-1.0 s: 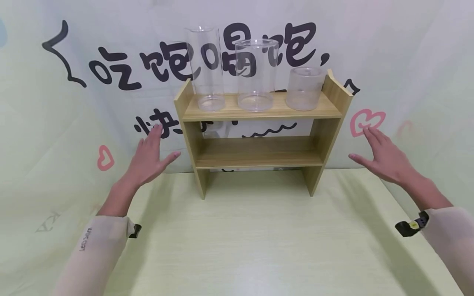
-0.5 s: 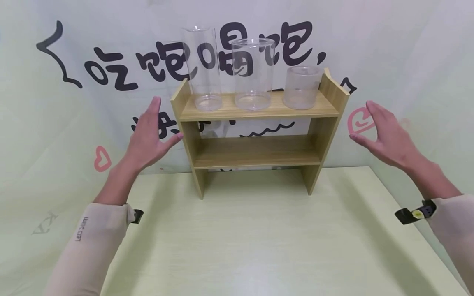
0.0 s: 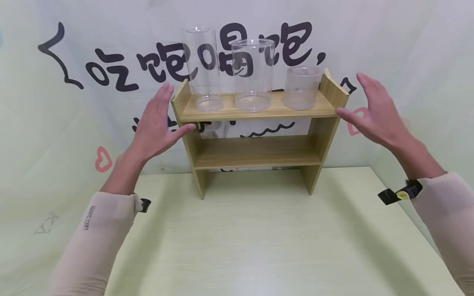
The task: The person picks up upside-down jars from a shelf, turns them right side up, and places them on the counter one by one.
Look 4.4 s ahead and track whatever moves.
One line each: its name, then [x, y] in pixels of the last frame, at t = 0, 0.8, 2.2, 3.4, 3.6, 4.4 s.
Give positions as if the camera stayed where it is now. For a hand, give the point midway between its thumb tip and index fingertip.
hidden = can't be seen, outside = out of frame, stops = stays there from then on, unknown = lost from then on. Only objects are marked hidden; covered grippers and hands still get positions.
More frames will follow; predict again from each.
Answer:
short frosted plastic jar: [301, 87] [301, 87] [301, 89] [302, 109] [298, 117] [272, 145]
left hand: [178, 106] [183, 111] [183, 112] [189, 113] [197, 119] [235, 158]
right hand: [339, 91] [310, 74] [298, 77] [299, 100] [295, 109] [273, 138]

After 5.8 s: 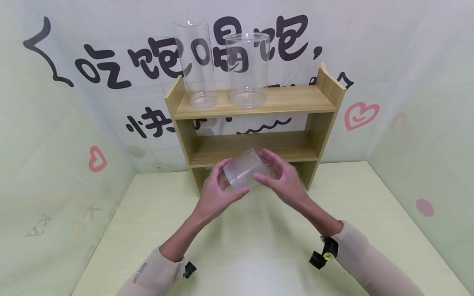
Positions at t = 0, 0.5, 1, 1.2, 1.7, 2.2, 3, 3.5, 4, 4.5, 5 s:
short frosted plastic jar: [245, 170] [228, 179] [209, 191] [200, 199] [169, 215] [151, 222] [150, 225] [137, 226] stops
left hand: [233, 175] [216, 184] [195, 191] [187, 197] [160, 211] [143, 218] [151, 215] [172, 185] [196, 150] [225, 110] [237, 86]
right hand: [252, 163] [273, 149] [313, 108] [322, 98] [320, 95] [318, 95] stops

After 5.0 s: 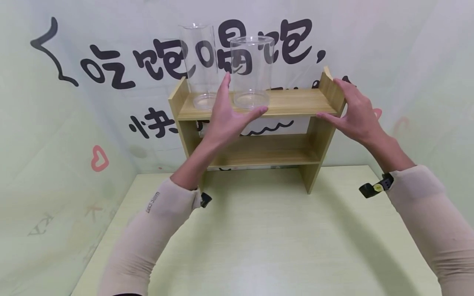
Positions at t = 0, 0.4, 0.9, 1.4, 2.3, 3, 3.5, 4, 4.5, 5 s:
wide clear plastic jar: [251, 73] [251, 73] [252, 73] [253, 73] [262, 66] [264, 91] [263, 129] [259, 159] [258, 184] [262, 192]
left hand: [241, 88] [242, 82] [241, 75] [244, 75] [251, 72] [248, 98] [245, 135] [244, 162] [246, 184] [250, 194]
right hand: [320, 98] [320, 98] [319, 99] [319, 99] [319, 99] [320, 99] [320, 104] [293, 140] [267, 181] [265, 194]

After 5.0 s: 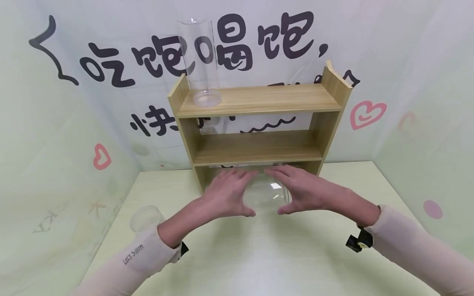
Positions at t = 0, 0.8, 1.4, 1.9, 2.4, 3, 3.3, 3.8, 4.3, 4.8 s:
wide clear plastic jar: [262, 190] [262, 202] [270, 204] [281, 203] [288, 202] [308, 204] [315, 206] [312, 207] [308, 217] [308, 217]
left hand: [250, 192] [230, 156] [183, 106] [182, 104] [181, 105] [181, 104] [181, 101] stops
right hand: [265, 192] [269, 198] [278, 205] [290, 208] [297, 210] [306, 213] [309, 215] [324, 213] [349, 192] [330, 167]

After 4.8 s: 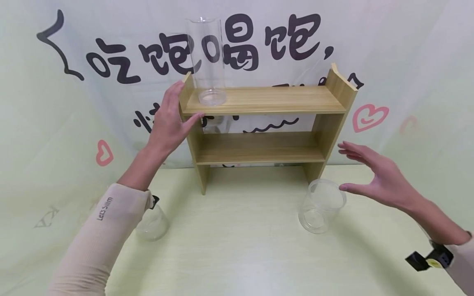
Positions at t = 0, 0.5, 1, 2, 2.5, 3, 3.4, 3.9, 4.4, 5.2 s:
tall narrow clear plastic jar: [207, 62] [207, 62] [207, 62] [207, 62] [207, 62] [208, 63] [209, 64] [218, 66] [230, 78] [245, 114]
right hand: [334, 167] [300, 142] [268, 110] [217, 70] [208, 66] [206, 68] [208, 70] [216, 73] [229, 87] [245, 123]

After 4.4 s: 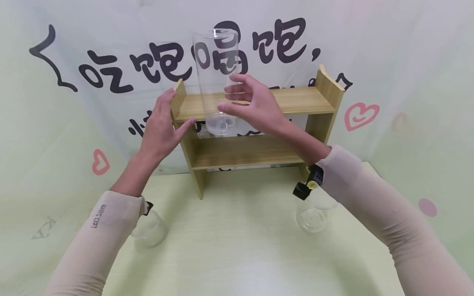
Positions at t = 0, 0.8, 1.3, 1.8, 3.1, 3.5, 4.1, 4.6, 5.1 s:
tall narrow clear plastic jar: [218, 83] [234, 117] [236, 156] [235, 177] [245, 183] [233, 187] [225, 197] [219, 201] [214, 202]
left hand: [179, 106] [179, 106] [176, 109] [227, 169] [232, 190] [223, 196] [218, 205] [212, 207] [210, 205]
right hand: [217, 92] [233, 126] [241, 161] [241, 176] [252, 167] [278, 136] [312, 102] [318, 98] [317, 96]

